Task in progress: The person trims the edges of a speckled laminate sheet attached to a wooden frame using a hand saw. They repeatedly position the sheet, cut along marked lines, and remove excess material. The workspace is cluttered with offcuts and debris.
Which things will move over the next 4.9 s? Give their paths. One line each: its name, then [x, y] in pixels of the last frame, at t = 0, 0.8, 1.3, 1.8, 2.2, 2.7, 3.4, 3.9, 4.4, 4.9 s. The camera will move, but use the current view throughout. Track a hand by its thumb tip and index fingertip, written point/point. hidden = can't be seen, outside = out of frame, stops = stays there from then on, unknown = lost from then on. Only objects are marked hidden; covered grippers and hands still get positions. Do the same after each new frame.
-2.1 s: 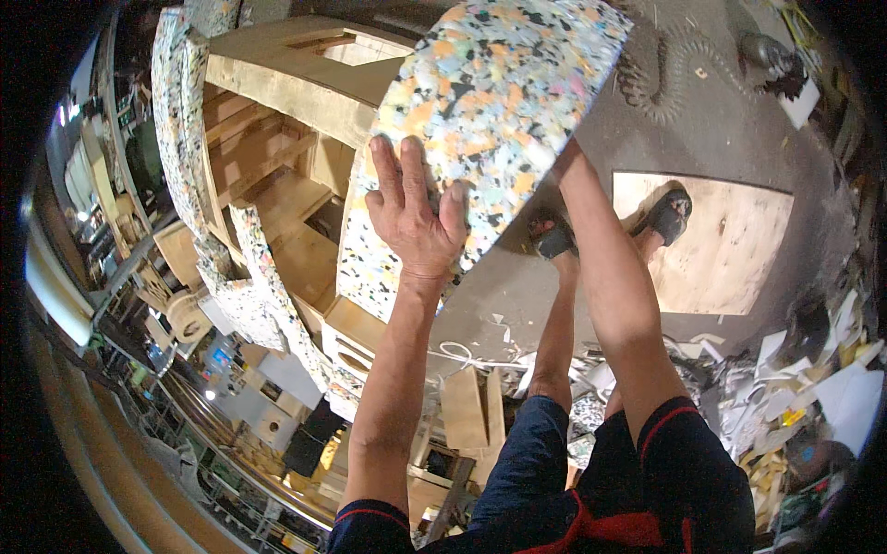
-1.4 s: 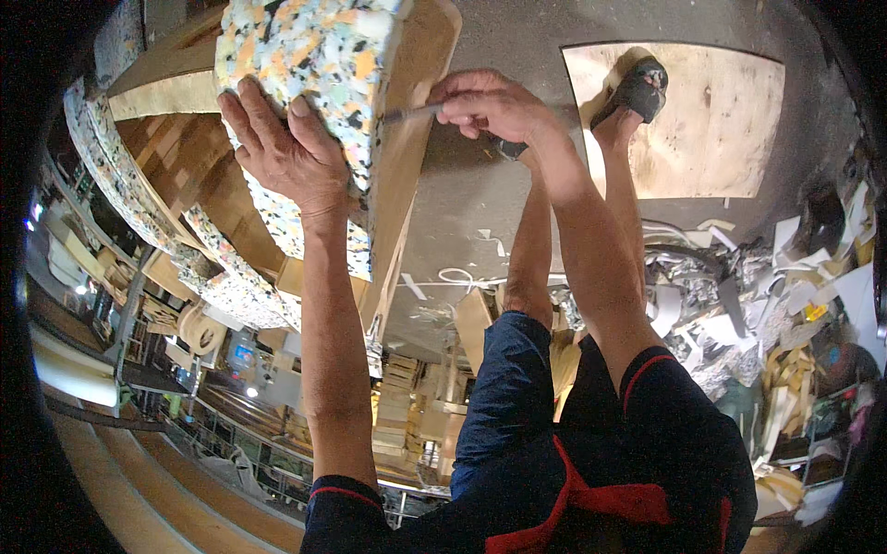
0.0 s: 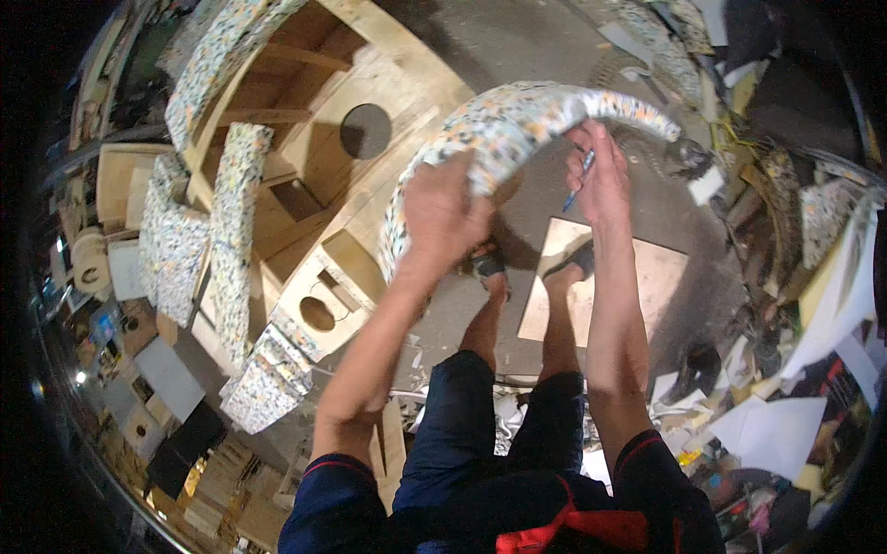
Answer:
orange-speckled foam strip: [499, 125] [468, 163] [437, 191] [438, 202] stops
blue marker pen: [579, 180] [535, 193] [497, 236] [542, 238] [524, 267] [576, 275] [679, 331] [635, 412] [500, 369] [598, 318]
blue pen cap: hidden hidden hidden [402, 297] [464, 292] [518, 304] hidden hidden hidden hidden
left hand: [472, 200]/[463, 156] [400, 193]/[395, 196] [364, 202]/[352, 199] [406, 296]/[391, 279] [474, 303]/[442, 269] [525, 313]/[501, 277] [644, 355]/[642, 331] [625, 412]/[628, 393] [411, 382]/[392, 363] [447, 331]/[439, 313]
right hand: [593, 129]/[579, 128] [507, 168]/[520, 176] [468, 218]/[479, 216] [549, 217]/[542, 215] [551, 251]/[541, 244] [608, 252]/[595, 250] [706, 318]/[694, 311] [634, 419]/[639, 415] [509, 381]/[514, 375] [598, 334]/[601, 326]

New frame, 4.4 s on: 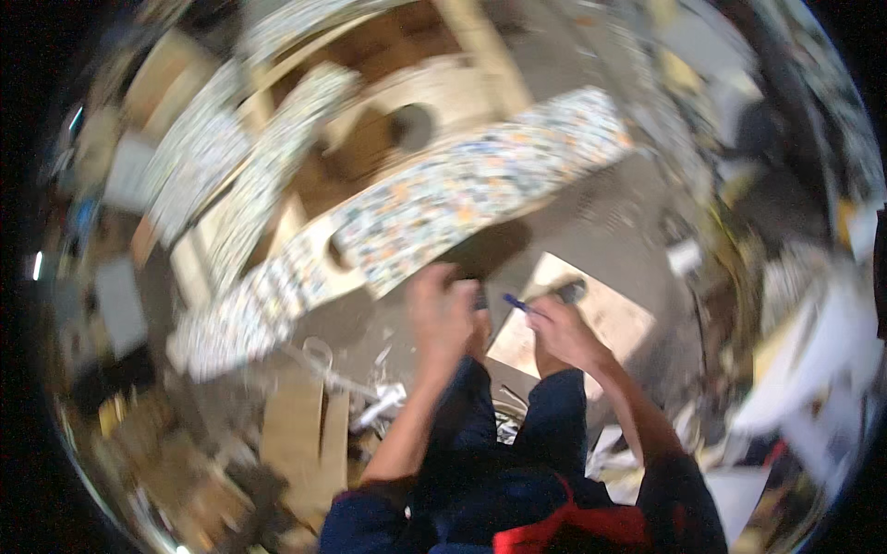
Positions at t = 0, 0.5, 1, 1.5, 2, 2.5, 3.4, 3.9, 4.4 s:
yellow-speckled foam strip: [277, 173] [277, 173] [277, 173] [277, 173] [277, 173] [277, 173] [277, 173] [277, 173] [260, 215]
blue marker pen: [524, 306] [585, 316] [597, 391] [670, 380] hidden hidden hidden hidden hidden
left hand: [457, 287]/[439, 270] [483, 266]/[477, 252] [560, 348]/[560, 336] [646, 370]/[642, 357] [670, 365]/[674, 346] [653, 379]/[642, 372] [451, 387]/[450, 387] [270, 289]/[296, 279] [239, 232]/[258, 224]
right hand: [531, 316]/[534, 315] [583, 330]/[585, 325] [594, 398]/[596, 396] [667, 383]/[666, 384] [716, 330]/[715, 331] [691, 353]/[687, 351] [600, 308]/[600, 310] [309, 222]/[312, 217] [294, 235]/[297, 230]

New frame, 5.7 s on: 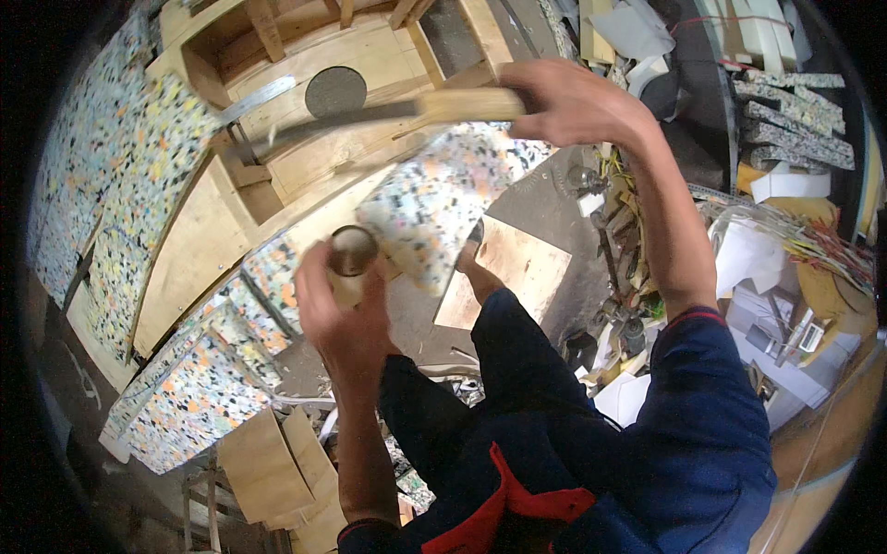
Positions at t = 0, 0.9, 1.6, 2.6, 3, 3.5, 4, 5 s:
orange-speckled foam strip: [443, 187] [532, 157] [543, 167] [540, 178] [539, 176] [540, 174] [544, 176] [540, 167]
long wooden-handled knife: [409, 109] [613, 82] [596, 155] [586, 176] [587, 176] [588, 175] [589, 175] [579, 167]
left hand: [372, 270]/[330, 248] [482, 282]/[469, 278] [540, 170]/[523, 164] [543, 163]/[524, 153] [542, 162]/[524, 152] stops
right hand: [512, 131]/[506, 92] [589, 98]/[584, 95] [620, 186]/[615, 170] [605, 193]/[603, 178] [605, 194]/[603, 178] [608, 193]/[605, 178] [608, 192]/[606, 179] [602, 183]/[591, 169]

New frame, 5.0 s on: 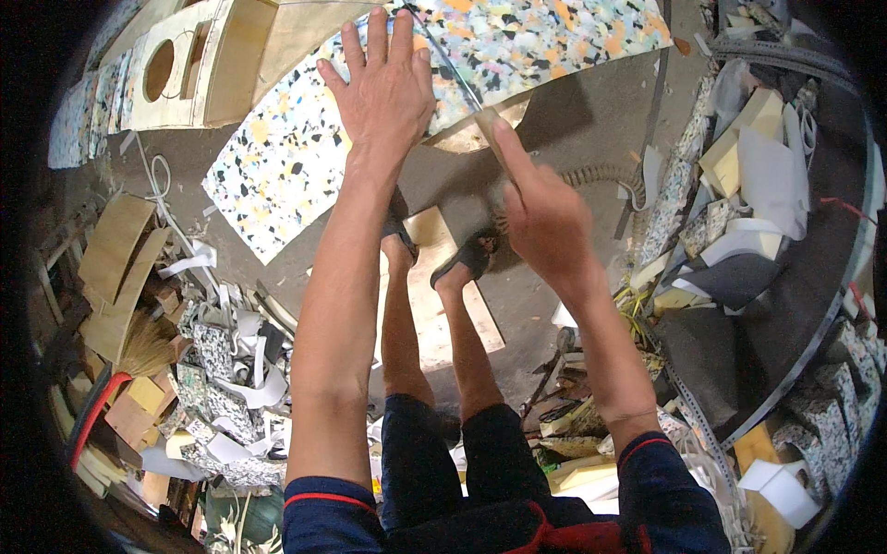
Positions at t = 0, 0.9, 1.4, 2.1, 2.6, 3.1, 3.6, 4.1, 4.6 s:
orange-speckled foam strip: [423, 76] [419, 71] [413, 75] [406, 71] [409, 65] [411, 60] [352, 94] [323, 96] [358, 29]
speckled foam offcut: hidden hidden hidden hidden hidden hidden [541, 6] [568, 9] [647, 161]
long wooden-handled knife: [480, 108] [480, 105] [495, 133] [480, 103] [500, 139] [513, 167] [611, 233] [677, 61] [718, 236]
right hand: [518, 187]/[503, 130] [512, 182]/[501, 123] [524, 206]/[518, 153] [510, 185]/[503, 133] [521, 208]/[520, 157] [531, 228]/[530, 185] [589, 268]/[608, 256] [606, 38]/[623, 60] [659, 241]/[665, 243]

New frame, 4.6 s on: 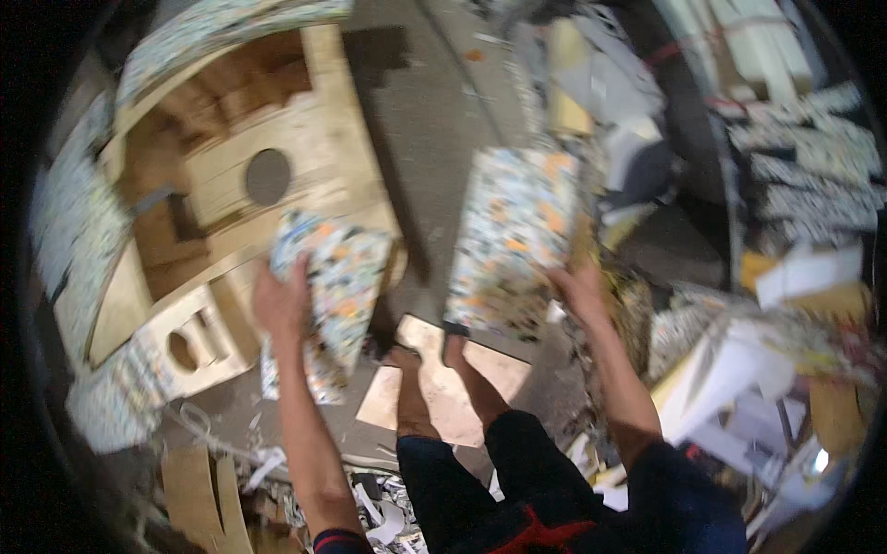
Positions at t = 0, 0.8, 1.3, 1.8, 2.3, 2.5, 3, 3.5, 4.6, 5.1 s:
orange-speckled foam strip: [326, 298] [325, 224] [364, 217] [344, 243] [344, 243] [344, 243] [344, 243] [344, 243] [322, 113] [299, 122]
speckled foam offcut: [513, 238] [552, 290] [570, 392] [663, 448] [707, 445] [778, 414] hidden hidden hidden hidden
yellow-speckled foam strip: [90, 277] [90, 277] [90, 277] [90, 277] [90, 277] [90, 277] [90, 277] [90, 277] [85, 246] [92, 287]
long wooden-handled knife: [585, 235] [600, 282] [603, 408] [678, 469] [713, 478] [756, 449] hidden hidden [379, 66] [368, 87]
left hand: [308, 259]/[273, 264] [311, 257]/[272, 254] [352, 270]/[305, 257] [479, 397]/[459, 370] [444, 391]/[428, 369] [422, 403]/[404, 383] [296, 478]/[286, 470] [109, 319]/[122, 317] [90, 262]/[100, 264] [78, 355]/[82, 343]
right hand: [550, 275]/[559, 266] [571, 322]/[579, 312] [583, 412]/[577, 414] [658, 475]/[656, 468] [700, 472]/[701, 462] [756, 432]/[753, 426] [591, 456]/[589, 460] [446, 397]/[465, 389] [346, 105]/[365, 101] [340, 123]/[359, 127]

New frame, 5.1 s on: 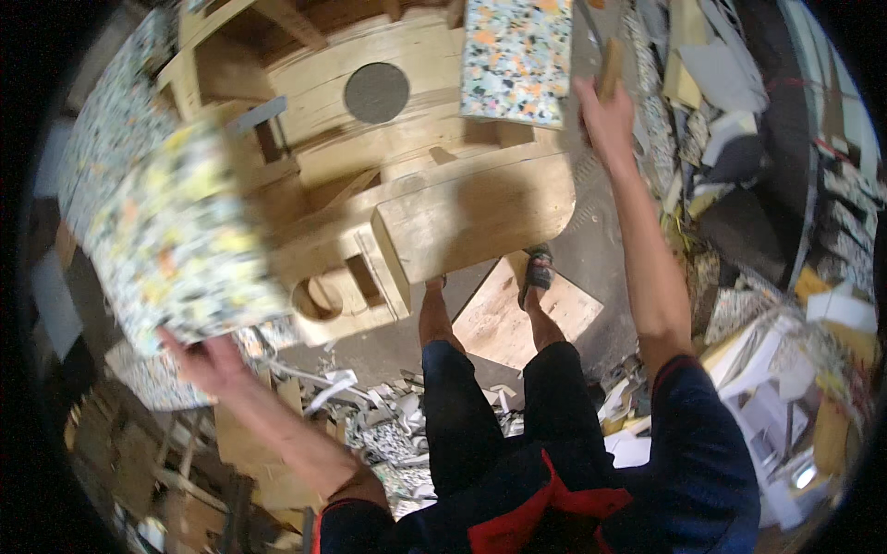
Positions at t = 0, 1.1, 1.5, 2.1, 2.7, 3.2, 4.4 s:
yellow-speckled foam strip: [187, 235] [576, 259] [577, 239] [585, 250] [585, 249] [581, 251] [576, 242]
long wooden-handled knife: [610, 53] [708, 156] [702, 115] [640, 259] [626, 259] stops
left hand: [165, 328]/[164, 306] [543, 307]/[546, 296] [549, 294]/[545, 279] [559, 289]/[561, 281] [580, 230]/[567, 207] [580, 231]/[569, 206] [575, 224]/[562, 199]
right hand: [576, 78]/[586, 85] [688, 189]/[695, 180] [679, 144]/[685, 133] [645, 289]/[652, 266] [637, 287]/[640, 269] [637, 288]/[638, 270] [635, 279]/[632, 257]

